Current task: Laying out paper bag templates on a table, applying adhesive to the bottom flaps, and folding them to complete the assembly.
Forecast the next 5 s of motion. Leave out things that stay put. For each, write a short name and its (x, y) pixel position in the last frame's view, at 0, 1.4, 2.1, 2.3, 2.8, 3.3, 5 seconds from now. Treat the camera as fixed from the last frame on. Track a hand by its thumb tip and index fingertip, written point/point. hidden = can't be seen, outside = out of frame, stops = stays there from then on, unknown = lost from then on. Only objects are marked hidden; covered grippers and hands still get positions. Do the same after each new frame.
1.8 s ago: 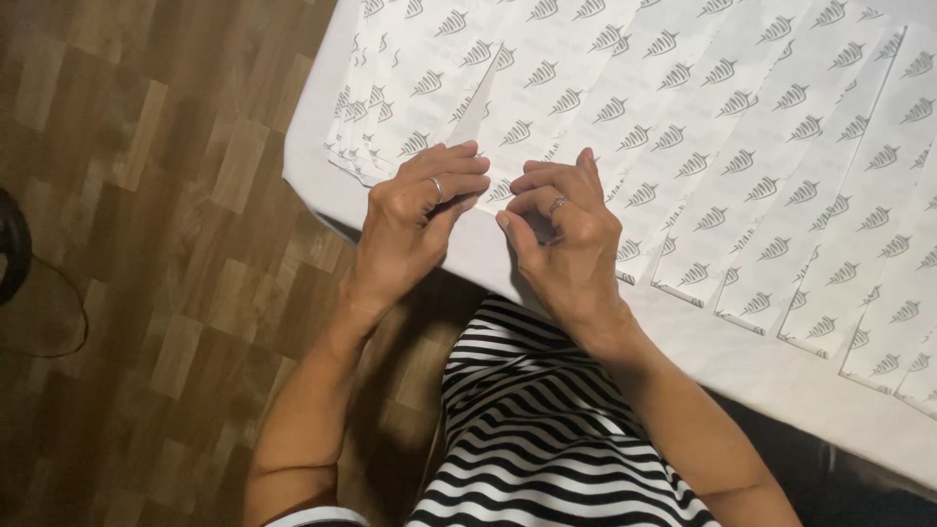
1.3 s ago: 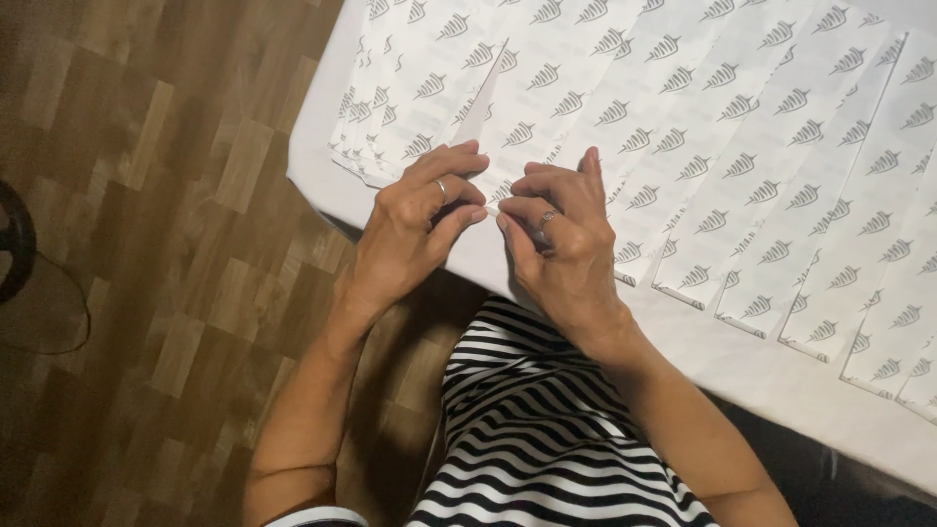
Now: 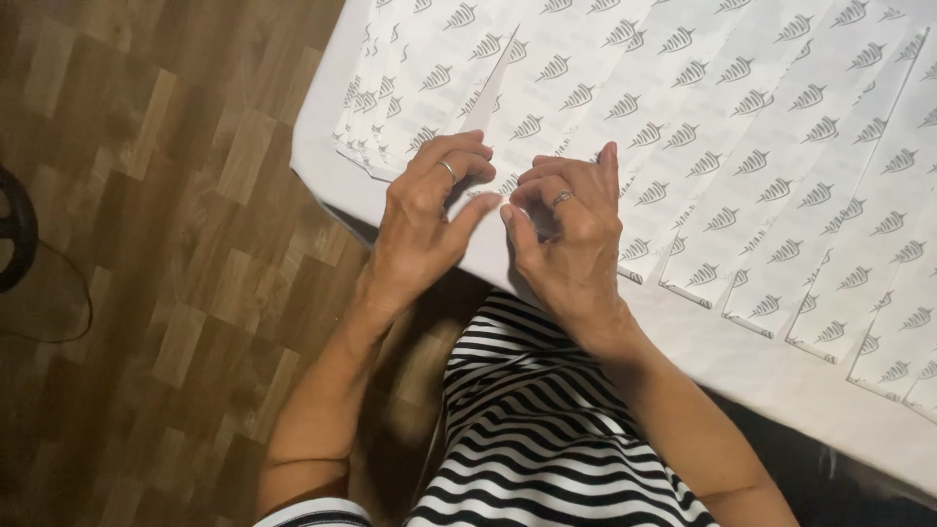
white printed paper bag: (433, 56) outside (507, 23) (483, 52) (474, 63) (474, 66) hidden
white printed paper bag: (562, 88) (569, 65) (580, 83) (580, 83) (580, 83) (580, 83) hidden
left hand: (490, 188)/(489, 179) (420, 96)/(410, 96) (471, 165)/(464, 134) (432, 184)/(442, 151) (422, 175)/(431, 147) (436, 174)/(435, 170) unknown
right hand: (505, 205)/(515, 207) (514, 211)/(514, 202) (512, 212)/(508, 194) (510, 203)/(503, 186) (448, 195)/(459, 178) (451, 184)/(463, 185) outside

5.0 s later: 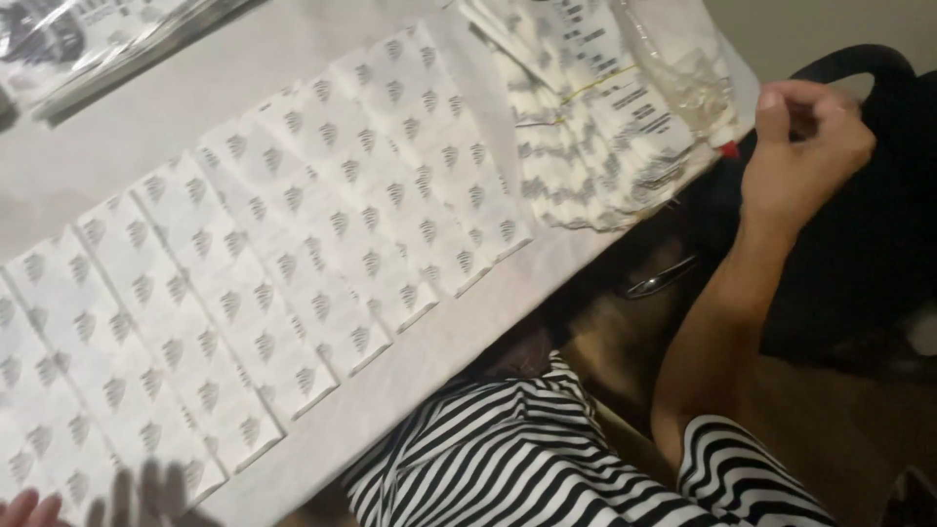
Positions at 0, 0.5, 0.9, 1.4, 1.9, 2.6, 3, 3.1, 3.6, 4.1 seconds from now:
white glue bottle with red nozzle: (750, 145) (784, 129) (708, 170) (600, 228) (584, 224) (574, 230) (562, 235) (581, 228) (567, 233) (561, 237)
right hand: (760, 100)/(765, 91) (719, 144)/(763, 114) unknown

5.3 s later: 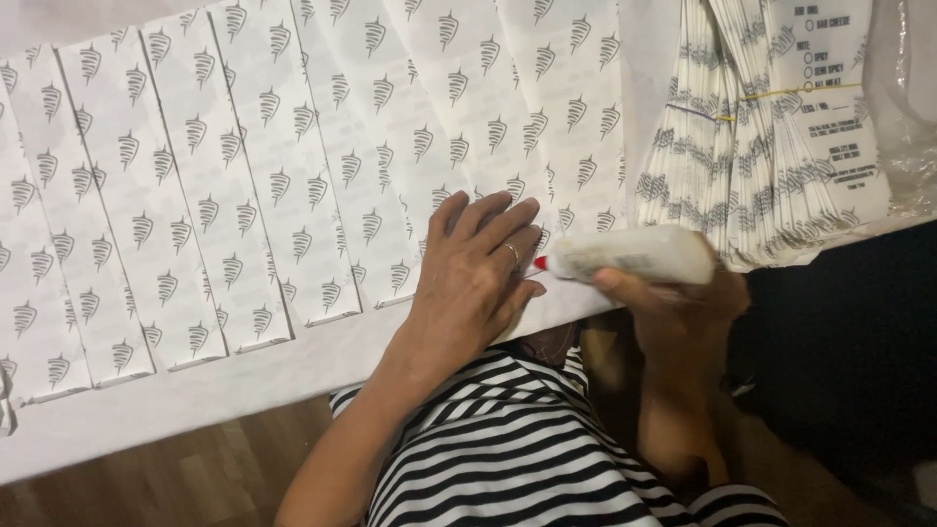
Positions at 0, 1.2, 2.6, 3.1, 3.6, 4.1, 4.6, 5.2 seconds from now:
white glue bottle with red nozzle: (631, 256) (632, 252) (580, 257) (585, 250) (629, 238) (618, 233) (492, 266) (520, 261)
left hand: (540, 284)/(533, 232) (453, 265)/(451, 256) (451, 273)/(446, 252) (431, 270)/(449, 250) (429, 280)/(444, 257) (380, 281)/(376, 274) (392, 320)/(378, 275) (384, 310)/(377, 276)
right hand: (603, 266)/(629, 260) (607, 261)/(643, 283) (551, 265)/(595, 270) (565, 255)/(584, 261) (605, 241)/(629, 273) (590, 235)/(621, 257) (462, 281)/(501, 256) (489, 275)/(536, 280)

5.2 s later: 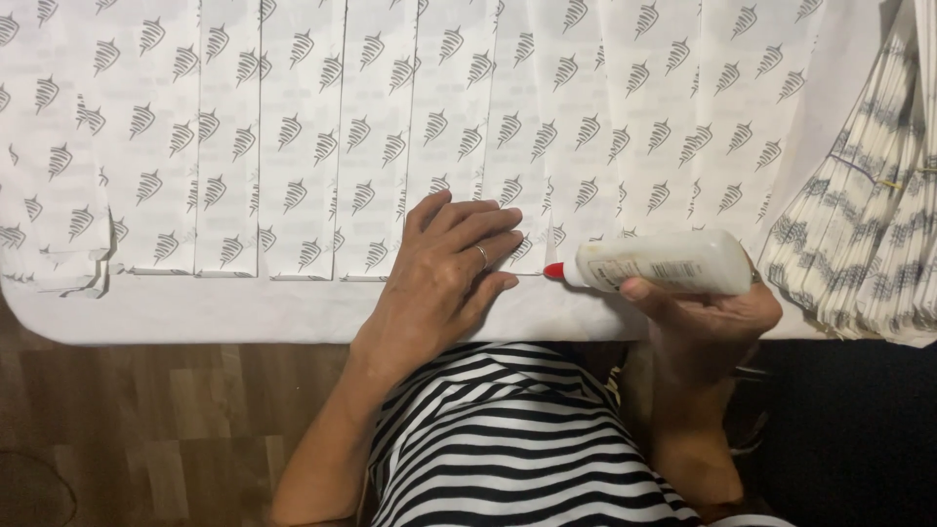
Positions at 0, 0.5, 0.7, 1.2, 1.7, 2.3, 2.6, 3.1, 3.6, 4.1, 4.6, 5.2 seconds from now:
white glue bottle with red nozzle: (659, 263) (592, 263) (657, 262) (554, 256) (536, 254) (506, 257) (574, 256) (455, 256) (436, 252) (413, 256) (476, 243) (320, 241)
left hand: (519, 274)/(520, 238) (491, 254)/(519, 237) (489, 253)/(516, 238) (432, 280)/(428, 246) (431, 284)/(424, 250) (417, 260)/(430, 253) (404, 257)/(419, 254) (339, 289)/(333, 255) (335, 296)/(333, 257) (315, 268)/(333, 249) (289, 253)/(287, 240) (265, 305)/(269, 255)
right hand: (626, 269)/(665, 286) (561, 274)/(612, 261) (631, 274)/(653, 287) (523, 271)/(568, 250) (503, 270)/(541, 249) (485, 282)/(520, 246) (544, 271)/(578, 249) (430, 275)/(462, 249) (412, 274)/(436, 246) (390, 278)/(419, 251) (446, 260)/(471, 242) (301, 273)/(332, 244)

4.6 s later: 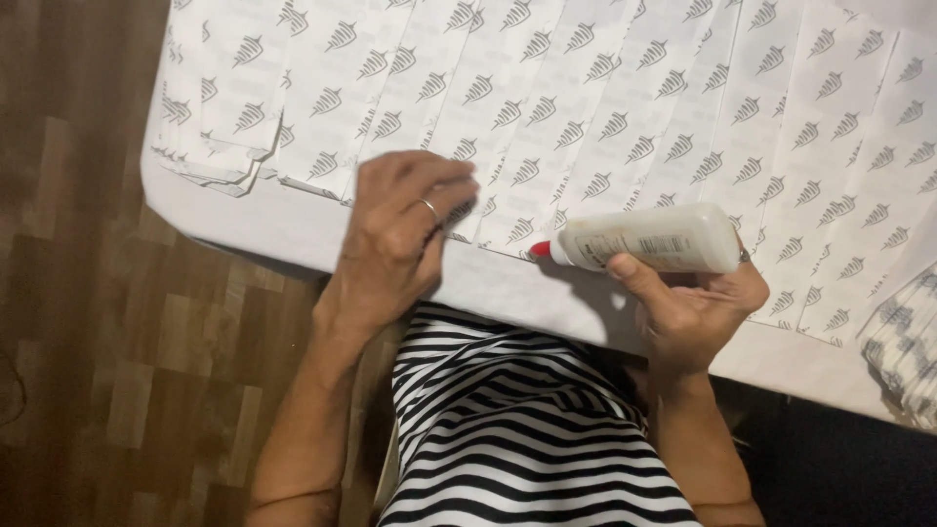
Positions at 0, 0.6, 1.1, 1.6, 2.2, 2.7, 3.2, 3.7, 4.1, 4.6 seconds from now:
white glue bottle with red nozzle: (646, 240) (503, 197) (576, 215) (524, 211) (480, 168) (402, 152) (388, 152) (444, 172) (460, 164) (438, 133)
left hand: (464, 201)/(475, 188) (422, 246)/(443, 198) (438, 218)/(437, 191) (396, 203)/(433, 187) (358, 192)/(353, 172) (339, 215)/(351, 169) (341, 211)/(349, 177) (350, 193)/(348, 172) (328, 177)/(347, 169) (318, 167)/(297, 161)
right hand: (608, 249)/(637, 238) (473, 223)/(512, 204) (539, 228)/(577, 222) (498, 225)/(533, 213) (448, 193)/(482, 163) (378, 179)/(408, 134) (367, 184)/(396, 139) (416, 193)/(447, 156) (434, 191)/(459, 154) (412, 165)/(434, 136)

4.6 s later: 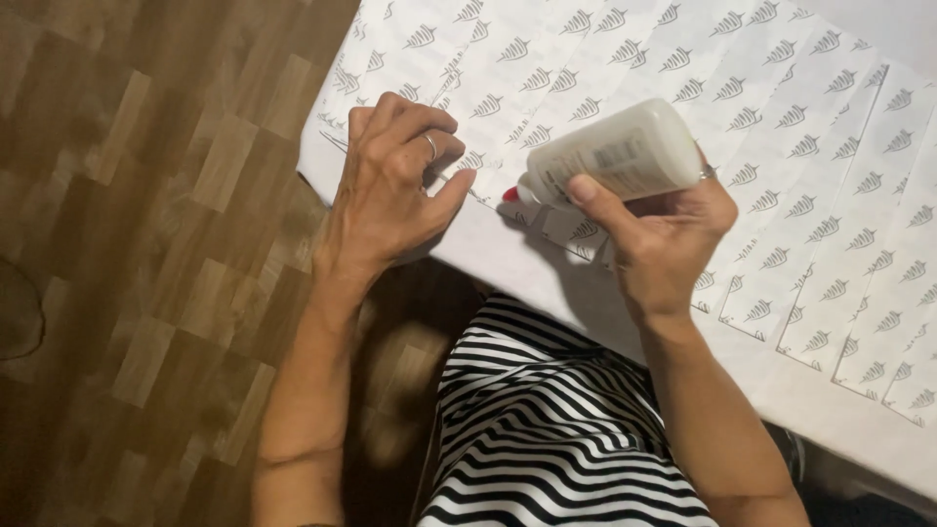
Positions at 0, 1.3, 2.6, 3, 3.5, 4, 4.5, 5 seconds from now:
white glue bottle with red nozzle: (609, 158) (546, 140) (827, 209) outside outside hidden hidden hidden
left hand: (467, 168)/(453, 160) (444, 173)/(451, 152) (477, 166)/(498, 148) (639, 205)/(622, 215) (766, 244)/(708, 273) (897, 431)/(853, 379) (928, 401)/outside outside
right hand: (576, 183)/(603, 160) (514, 162)/(545, 129) (842, 217)/(850, 171) outside outside outside outside outside

